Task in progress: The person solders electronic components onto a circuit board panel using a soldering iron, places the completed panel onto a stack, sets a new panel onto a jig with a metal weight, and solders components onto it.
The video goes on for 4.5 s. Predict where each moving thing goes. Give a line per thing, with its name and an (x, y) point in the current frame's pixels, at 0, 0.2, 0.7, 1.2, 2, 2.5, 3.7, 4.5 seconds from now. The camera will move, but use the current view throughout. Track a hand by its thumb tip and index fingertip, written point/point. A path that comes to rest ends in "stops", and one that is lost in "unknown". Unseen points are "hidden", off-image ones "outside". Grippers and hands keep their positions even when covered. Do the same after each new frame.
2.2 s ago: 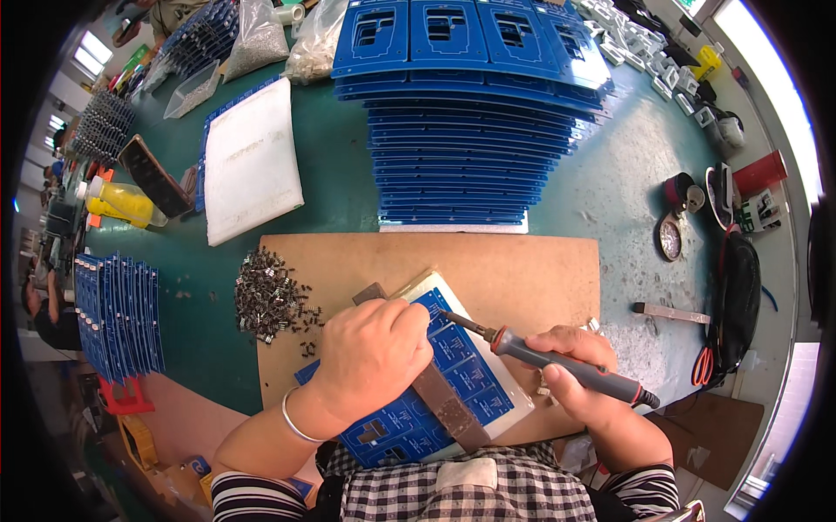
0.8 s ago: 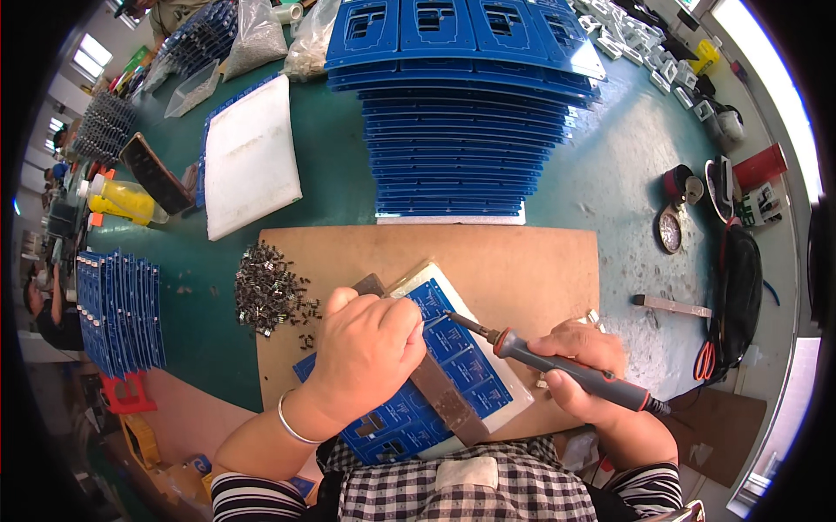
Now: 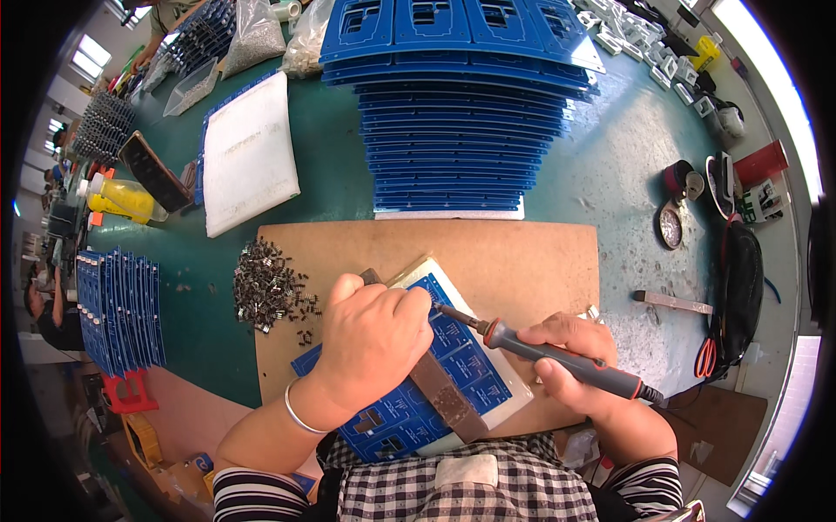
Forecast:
grey and red soldering iron: (543, 355) (545, 357) (564, 381) (557, 378) (569, 385) (538, 379) (560, 390) (580, 403)
thin solder wire: (432, 311) (433, 312) (448, 338) (450, 332) (458, 371) (475, 415) (437, 366) (456, 378)
left hand: (412, 310)/(409, 323) (413, 311)/(412, 319) (430, 341)/(431, 347) (434, 340)/(436, 342) (446, 376)/(443, 371) (452, 417)/(452, 414) (413, 378)/(413, 383) (428, 392)/(428, 395)
right hand: (530, 368)/(521, 337) (531, 368)/(523, 339) (553, 392)/(546, 364) (546, 390)/(540, 362) (551, 409)/(547, 374) (512, 409)/(523, 400) (552, 402)/(543, 371) (571, 412)/(565, 385)

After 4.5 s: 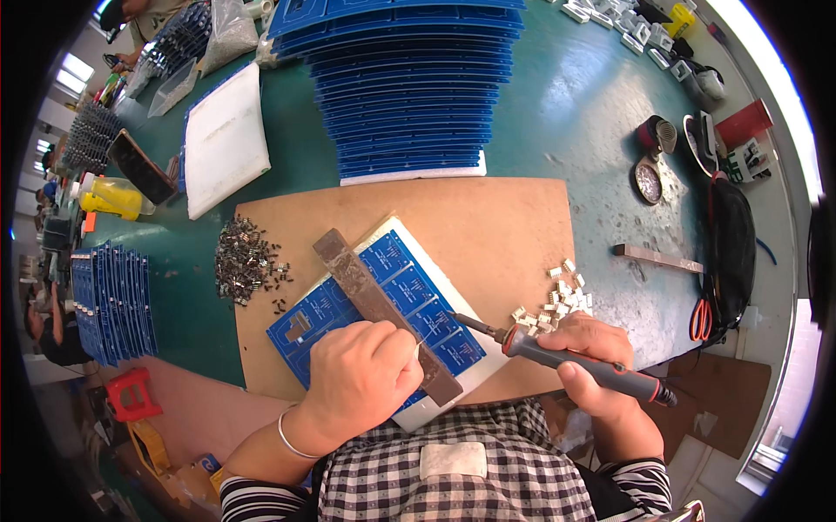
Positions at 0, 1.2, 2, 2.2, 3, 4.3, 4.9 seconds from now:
left hand: (399, 353)/(398, 356) (423, 359)/(428, 347) (424, 360)/(431, 346) (425, 361)/(431, 347) (407, 342)/(411, 340) (410, 360)/(414, 358) (416, 347)/(420, 348)
right hand: (549, 369)/(540, 340) (543, 364)/(533, 337) (549, 373)/(540, 347) (561, 372)/(553, 345) (551, 368)/(542, 342) (557, 384)/(546, 356) (548, 380)/(538, 353)

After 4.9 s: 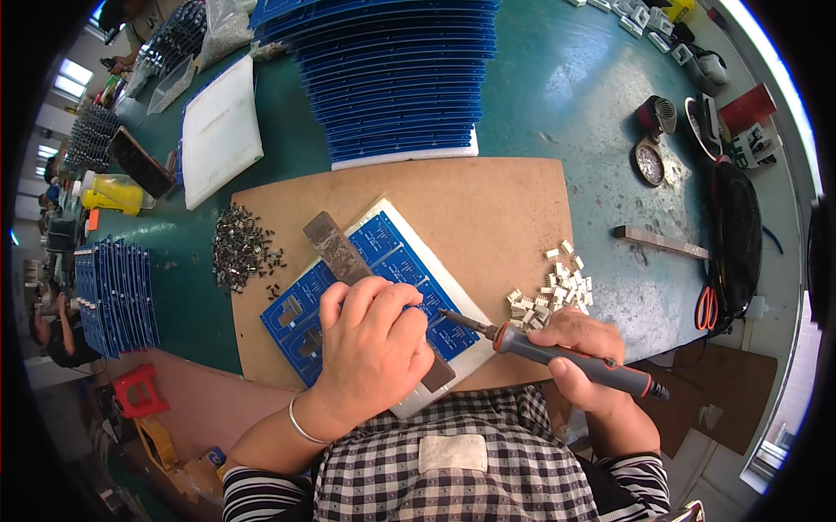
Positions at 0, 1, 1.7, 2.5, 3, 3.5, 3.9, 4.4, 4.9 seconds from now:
grey and red soldering iron: (549, 355) (582, 377) (576, 384) (571, 378) (569, 377) (574, 383) (570, 376) (576, 383) (593, 383)
left hand: (408, 331)/(411, 331) (425, 353)/(427, 355) (434, 360)/(437, 362) (432, 349)/(431, 356) (431, 343)/(433, 343) (433, 365)/(440, 362) (436, 366)/(443, 362) (435, 364)/(443, 359) (436, 365)/(446, 354)
right hand: (544, 366)/(533, 338) (573, 382)/(561, 353) (569, 389)/(556, 362) (562, 384)/(550, 354) (560, 382)/(549, 353) (560, 391)/(551, 363) (555, 383)/(547, 353) (562, 385)/(552, 361) (588, 382)/(575, 357)

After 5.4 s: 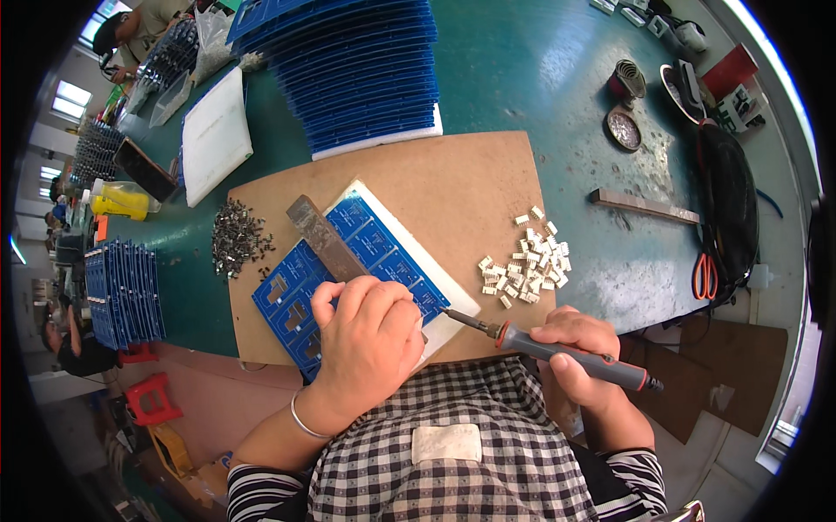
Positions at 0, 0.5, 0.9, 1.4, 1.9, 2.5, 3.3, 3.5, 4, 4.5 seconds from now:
grey and red soldering iron: (549, 351) (542, 349) (540, 346) (541, 351) (555, 355) (655, 206) (647, 216) stops
blue circuit board panel: (350, 291) (350, 291) (350, 291) (350, 291) (350, 291) (350, 291) (345, 293) (345, 294) (276, 242) (66, 321)
flat metal weight bar: (353, 273) (353, 273) (353, 273) (353, 273) (353, 273) (353, 273) (353, 265) (362, 267) (624, 282) (623, 266)
left hand: (409, 323)/(410, 320) (412, 321)/(414, 320) (413, 317)/(415, 316) (419, 318)/(419, 320) (265, 307)/(257, 306) (248, 339)/(263, 360) (321, 354)/(341, 342) (323, 355)/(340, 341) (262, 339)/(271, 317) (88, 369)/(88, 356)
right hand: (547, 362)/(535, 334) (538, 359)/(527, 331) (535, 360)/(524, 332) (537, 367)/(527, 339) (555, 358)/(547, 335) (678, 246)/(656, 218) (357, 290)/(354, 245) (367, 284)/(360, 236) (619, 302)/(632, 265) (620, 299)/(633, 255)

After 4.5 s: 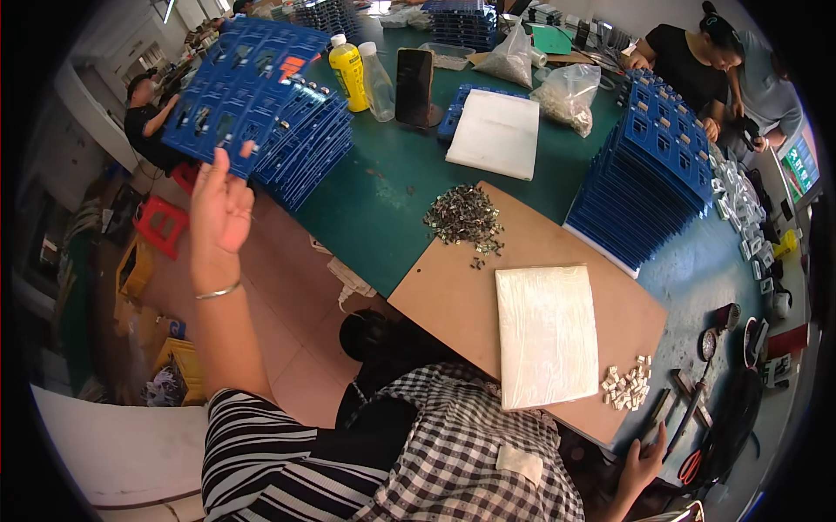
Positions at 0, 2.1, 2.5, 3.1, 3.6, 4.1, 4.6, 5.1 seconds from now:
blue circuit board panel: (242, 91) (285, 120) stops
blue circuit board panel: (669, 133) (669, 133) (669, 133) (669, 133) (669, 133) (671, 150) (676, 120) (448, 260)
white foam jig board with brown backing: (546, 335) (716, 243) (719, 104) (671, 112) (666, 118) (669, 116) (666, 88) (480, 181)
thin solder wire: hidden hidden hidden (557, 134) (556, 148) (562, 148) (529, 155) hidden
right hand: (636, 448)/(663, 424) (749, 362)/(765, 337) (778, 150)/(774, 149) (713, 129)/(711, 138) (709, 137)/(708, 143) (714, 138)/(715, 142) (742, 105)/(740, 99) (552, 213)/(606, 182)

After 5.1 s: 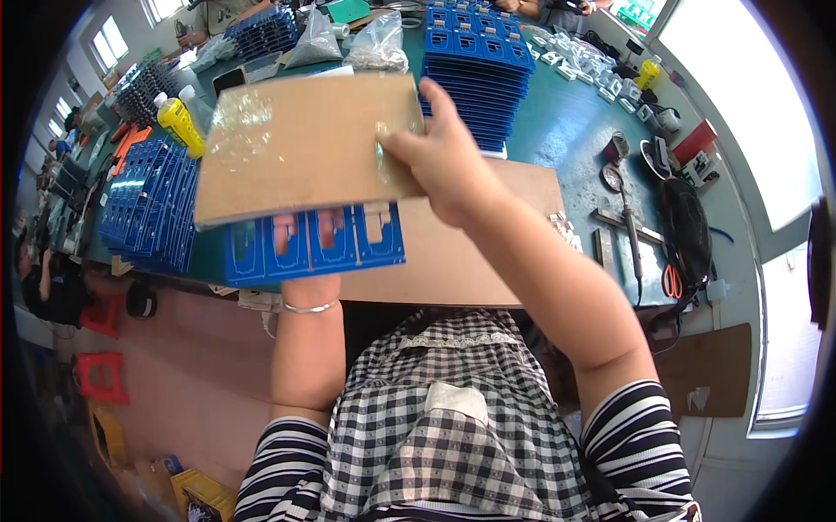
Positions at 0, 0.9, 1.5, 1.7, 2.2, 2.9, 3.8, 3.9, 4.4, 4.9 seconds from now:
grey and red soldering iron: (630, 228) (630, 228) (630, 228) (630, 228) (630, 228) (630, 228) (631, 232) (629, 231) (640, 227) (514, 227)
blue circuit board panel: (313, 215) (371, 265) (474, 285) (448, 280) (429, 264) stops
flat metal weight bar: (602, 258) (602, 258) (602, 258) (602, 258) (603, 269) (534, 245) (461, 240) (461, 240) (459, 242) (465, 222)
white foam jig board with brown backing: (313, 144) (400, 189) (488, 274) (461, 268) (441, 254) stops
left hand: (257, 190)/(291, 141) (373, 212)/(418, 203) (503, 288)/(528, 260) (481, 298)/(505, 276) (455, 289)/(482, 272) (447, 277)/(461, 255) (437, 277)/(451, 250) (441, 275)/(460, 243) (447, 275)/(470, 241) (462, 294)/(465, 261)
right hand: (381, 129)/(423, 86) (372, 201)/(377, 155) (507, 328)/(542, 293) (492, 356)/(493, 310) (595, 302)/(614, 281) (544, 288)/(546, 266) (652, 280)/(633, 266) (652, 281)/(634, 264) (651, 267)/(648, 261) (507, 323)/(529, 286)

